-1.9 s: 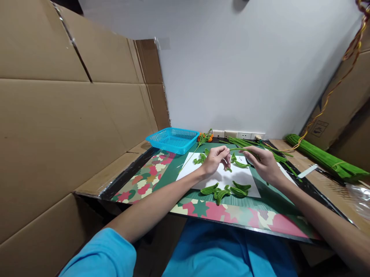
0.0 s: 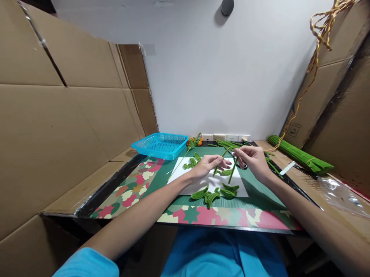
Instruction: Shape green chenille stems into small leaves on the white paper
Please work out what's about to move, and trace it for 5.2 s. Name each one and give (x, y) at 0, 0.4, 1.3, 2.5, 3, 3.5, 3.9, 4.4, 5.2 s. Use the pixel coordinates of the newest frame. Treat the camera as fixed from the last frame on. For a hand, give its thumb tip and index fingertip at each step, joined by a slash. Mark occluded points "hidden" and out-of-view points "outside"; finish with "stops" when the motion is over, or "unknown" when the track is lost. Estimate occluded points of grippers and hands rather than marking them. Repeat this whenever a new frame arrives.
green chenille stem: (230, 149) (230, 149) (224, 158) (228, 159) (227, 160) (227, 156) (227, 157) (227, 158) (230, 158)
left hand: (224, 157)/(226, 167) (225, 160)/(226, 172) (224, 158)/(222, 170) (223, 157)/(226, 165) (219, 154)/(220, 158) (214, 152)/(216, 153) (218, 153)/(218, 156) (216, 153)/(215, 154) (211, 148)/(208, 150)
right hand: (235, 149)/(235, 157) (235, 149)/(235, 155) (226, 168)/(222, 158) (229, 165)/(234, 169) (231, 162)/(239, 169) (231, 160)/(238, 166) (230, 160)/(238, 166) (230, 161)/(238, 168) (231, 158)/(236, 138)

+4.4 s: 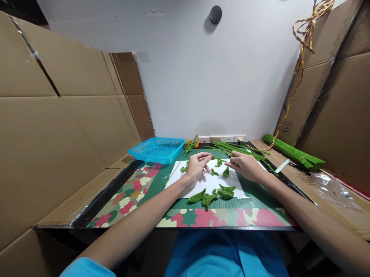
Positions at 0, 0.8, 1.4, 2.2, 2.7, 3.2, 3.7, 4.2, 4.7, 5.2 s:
green chenille stem: (224, 159) (227, 160) (224, 157) (224, 156) (226, 154) stops
left hand: (213, 155)/(212, 156) (207, 151)/(205, 153) (209, 152)/(207, 154) (212, 152)/(210, 154) (212, 153)/(210, 154) (215, 154)/(213, 158) stops
right hand: (226, 162)/(235, 168) (227, 160)/(231, 140) (229, 158)/(230, 149) (228, 158)/(230, 159) (233, 151)/(239, 163) (237, 145)/(244, 158) stops

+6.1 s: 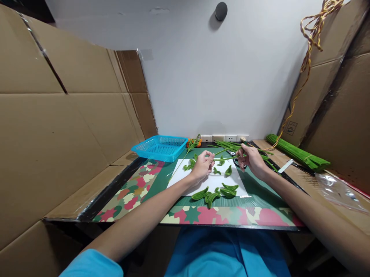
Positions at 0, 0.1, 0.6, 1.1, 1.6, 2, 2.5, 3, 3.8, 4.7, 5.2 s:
left hand: (216, 153)/(212, 158) (216, 153)/(212, 157) (218, 155)/(214, 159) (219, 157)/(217, 161) (222, 159)/(219, 160) (222, 159)/(221, 163) (222, 158)/(219, 161) (220, 157)/(217, 161) (220, 157)/(217, 159) (216, 155)/(214, 156) (219, 157)/(216, 161)

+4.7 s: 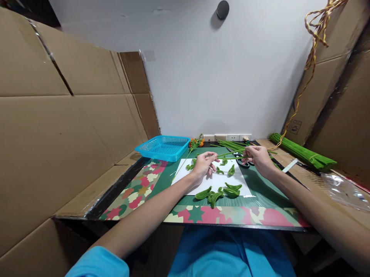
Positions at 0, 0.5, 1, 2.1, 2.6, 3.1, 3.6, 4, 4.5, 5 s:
left hand: (219, 154)/(217, 156) (222, 156)/(219, 160) (221, 155)/(217, 159) (223, 158)/(220, 161) (224, 159)/(221, 160) (221, 156)/(221, 159) (223, 157)/(222, 164) (223, 157)/(221, 164) (218, 153)/(215, 160) (217, 153)/(214, 160)
right hand: (243, 150)/(249, 155) (244, 146)/(248, 152) (243, 145)/(248, 151) (232, 162)/(226, 158) (232, 163)/(227, 161) (233, 161)/(227, 161) (232, 162)/(227, 161) (232, 163)/(226, 162) (231, 163)/(230, 164) (232, 163)/(227, 158)

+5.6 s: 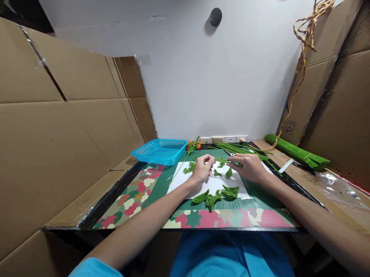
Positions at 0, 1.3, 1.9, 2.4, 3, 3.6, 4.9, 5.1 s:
green chenille stem: (224, 161) (222, 162) (226, 152) (232, 152) (229, 151) (229, 154) (230, 155) (228, 157)
right hand: (228, 163)/(226, 162) (233, 169)/(220, 164) (232, 158)/(230, 147) (236, 153)/(232, 148) (239, 147)/(239, 150) (240, 147)/(238, 144) (233, 155)/(236, 154) (231, 159)/(233, 156)

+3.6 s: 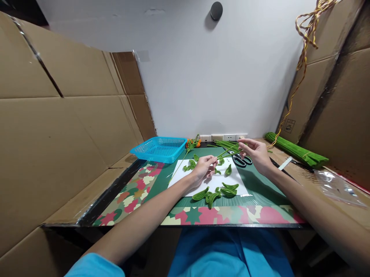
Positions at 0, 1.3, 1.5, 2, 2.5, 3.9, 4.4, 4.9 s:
green chenille stem: (228, 152) (229, 153) (228, 155) (236, 148) (237, 150) (232, 153) (226, 146) (226, 146)
right hand: (239, 145)/(237, 142) (233, 153)/(236, 152) (231, 157)/(233, 154) (230, 153)/(228, 151) (225, 158)/(224, 153) (240, 144)/(239, 157) (241, 144)/(237, 145) (237, 150)/(233, 136)

